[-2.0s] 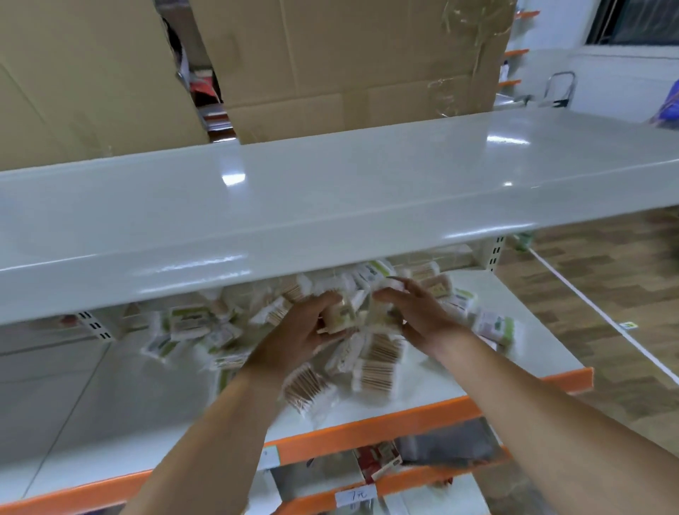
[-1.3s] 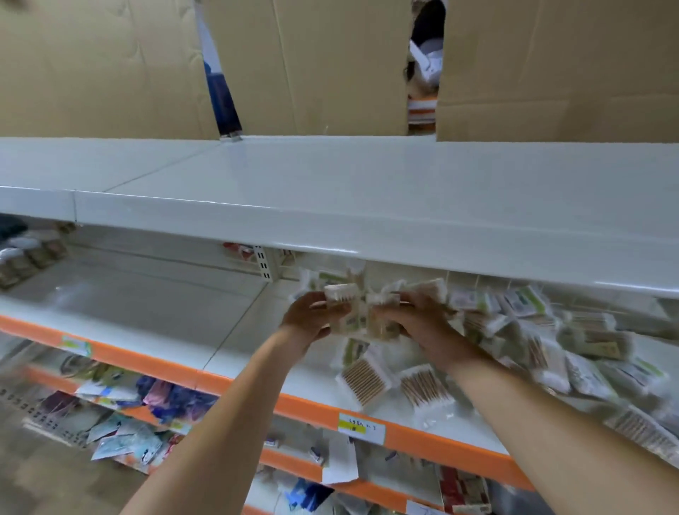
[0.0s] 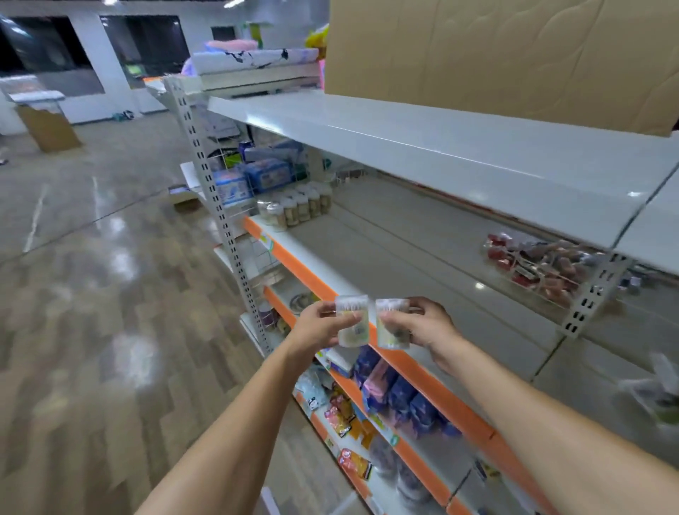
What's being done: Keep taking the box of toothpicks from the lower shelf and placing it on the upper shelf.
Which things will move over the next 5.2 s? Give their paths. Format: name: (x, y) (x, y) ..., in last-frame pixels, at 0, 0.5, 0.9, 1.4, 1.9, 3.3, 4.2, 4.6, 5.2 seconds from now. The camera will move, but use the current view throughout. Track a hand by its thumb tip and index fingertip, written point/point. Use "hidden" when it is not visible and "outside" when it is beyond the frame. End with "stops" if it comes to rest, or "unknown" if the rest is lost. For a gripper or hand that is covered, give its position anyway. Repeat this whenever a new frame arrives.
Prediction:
clear toothpick box with white heart-shaped lid: (352, 321) (287, 266) (273, 250) (282, 227) (317, 218) (340, 203) stops
clear toothpick box with white heart-shaped lid: (393, 323) (322, 264) (302, 247) (306, 230) (338, 230) (352, 211) stops
left hand: (360, 315)/(352, 309) (292, 259)/(284, 259) (276, 241)/(269, 243) (282, 222)/(281, 221) (317, 219)/(320, 206) (338, 206)/(347, 193) (338, 201)/(347, 192) (340, 181)/(346, 179) (349, 218)/(353, 221)
right hand: (381, 317)/(391, 311) (311, 258)/(322, 253) (293, 240)/(302, 235) (296, 220)/(308, 219) (327, 221)/(342, 220) (342, 209)/(361, 202) (341, 207)/(358, 200) (341, 208)/(367, 200) (354, 237)/(361, 239)

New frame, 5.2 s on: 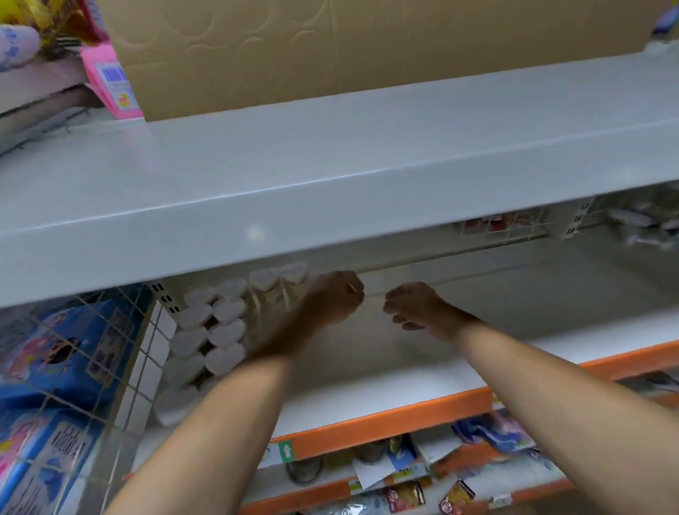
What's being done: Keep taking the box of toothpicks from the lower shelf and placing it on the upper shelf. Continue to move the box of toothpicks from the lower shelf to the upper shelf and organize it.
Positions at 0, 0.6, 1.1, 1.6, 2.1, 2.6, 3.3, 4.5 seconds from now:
left hand: (360, 290)/(362, 290) (545, 302)/(536, 304) outside outside outside outside outside outside
right hand: (385, 307)/(384, 302) (569, 311)/(561, 304) outside outside outside outside outside outside

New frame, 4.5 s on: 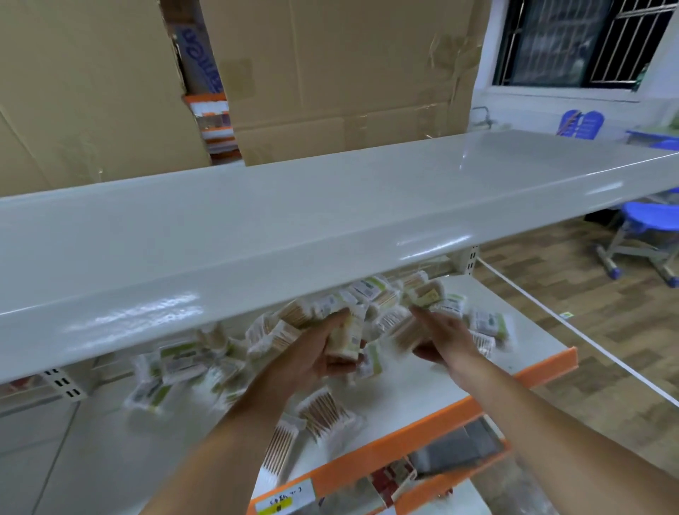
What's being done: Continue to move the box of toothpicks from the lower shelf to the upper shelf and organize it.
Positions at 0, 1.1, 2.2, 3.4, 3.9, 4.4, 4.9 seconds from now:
clear toothpick box with white heart-shaped lid: (345, 336) (308, 332) (300, 348) outside outside hidden hidden
clear toothpick box with white heart-shaped lid: (406, 331) (350, 329) (349, 333) outside outside outside outside
left hand: (350, 314)/(361, 328) (315, 311)/(328, 324) (298, 335)/(303, 336) outside outside unknown
right hand: (411, 307)/(411, 326) (358, 312)/(358, 310) (341, 328)/(336, 328) outside/(16, 499) outside outside outside

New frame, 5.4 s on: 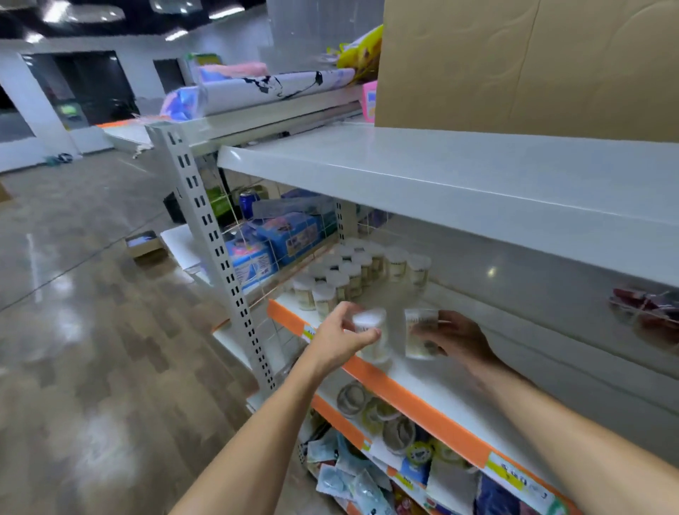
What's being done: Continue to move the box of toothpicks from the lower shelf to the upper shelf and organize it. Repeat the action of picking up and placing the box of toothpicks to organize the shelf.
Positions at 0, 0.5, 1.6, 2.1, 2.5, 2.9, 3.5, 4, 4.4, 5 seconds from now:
clear toothpick box with white heart-shaped lid: (370, 334) (379, 305) (390, 278) (389, 274) (388, 274) (388, 273) (383, 272) (383, 272) hidden hidden
clear toothpick box with white heart-shaped lid: (421, 332) (416, 317) (412, 291) (410, 284) (407, 282) (406, 281) (407, 281) (407, 281) hidden hidden
left hand: (382, 327)/(366, 308) (377, 308)/(375, 284) (381, 274)/(388, 257) (379, 271)/(385, 252) (380, 269)/(386, 249) (387, 266)/(390, 243) (449, 308)/(458, 304) (603, 447)/(606, 445) outside unknown
right hand: (414, 330)/(419, 322) (404, 310)/(417, 301) (400, 293)/(416, 280) (399, 289)/(414, 273) (398, 287)/(413, 270) (394, 289)/(419, 272) (479, 346)/(490, 339) (666, 509)/outside outside unknown

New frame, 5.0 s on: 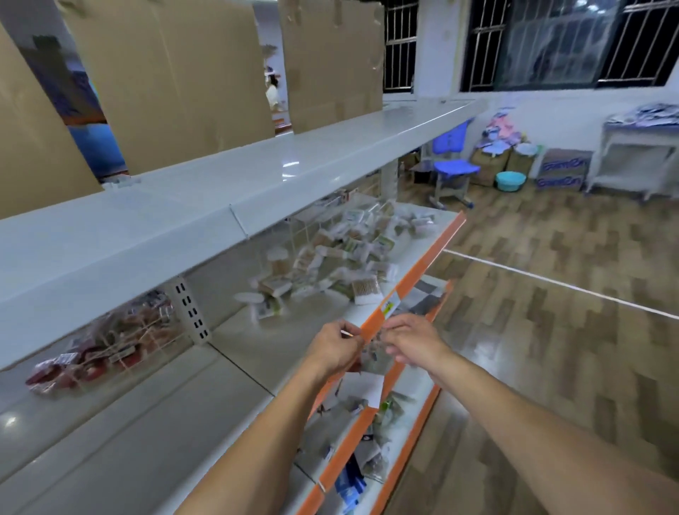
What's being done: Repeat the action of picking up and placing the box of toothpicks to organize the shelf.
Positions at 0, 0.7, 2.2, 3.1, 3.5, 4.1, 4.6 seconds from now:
clear toothpick box with white heart-shaped lid: (279, 262) (279, 262) (279, 262) (283, 256) (324, 238) (353, 233) (346, 240)
clear toothpick box with white heart-shaped lid: hidden hidden (384, 226) (389, 233) (389, 215) (377, 222) (368, 214)
left hand: (358, 340)/(359, 336) (394, 261)/(394, 259) (337, 235)/(330, 230) (299, 252)/(285, 249) (322, 224)/(316, 221) (356, 220)/(359, 221) (351, 226)/(345, 228)
right hand: (383, 336)/(382, 329) (410, 261)/(409, 256) (381, 223)/(383, 232) (388, 231)/(391, 226) (388, 213)/(390, 201) (377, 209)/(369, 215) (371, 211)/(368, 217)

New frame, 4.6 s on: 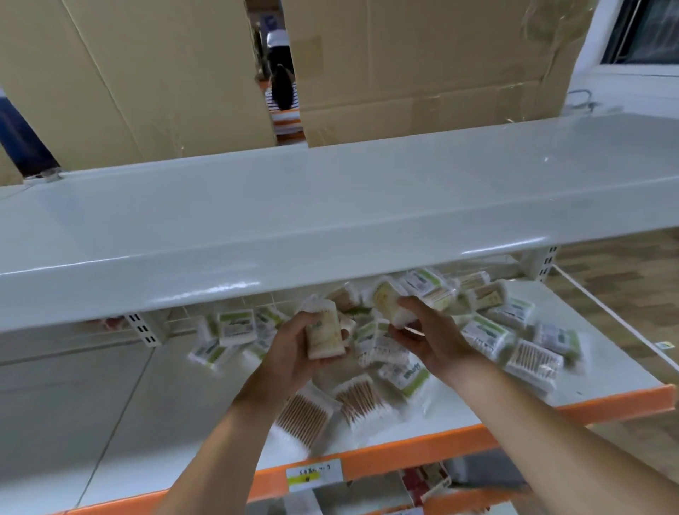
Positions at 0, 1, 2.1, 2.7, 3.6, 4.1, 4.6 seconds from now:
clear toothpick box with white heart-shaped lid: (324, 329) (330, 326) (249, 386) (53, 478) outside outside outside
clear toothpick box with white heart-shaped lid: (393, 304) (377, 328) (294, 367) (124, 430) outside outside outside
left hand: (326, 317)/(337, 310) (324, 327)/(325, 326) (253, 397)/(251, 371) (54, 487)/(47, 462) outside outside outside
right hand: (396, 303)/(395, 309) (373, 354)/(363, 327) (279, 377)/(281, 358) (97, 458)/(112, 425) outside outside outside

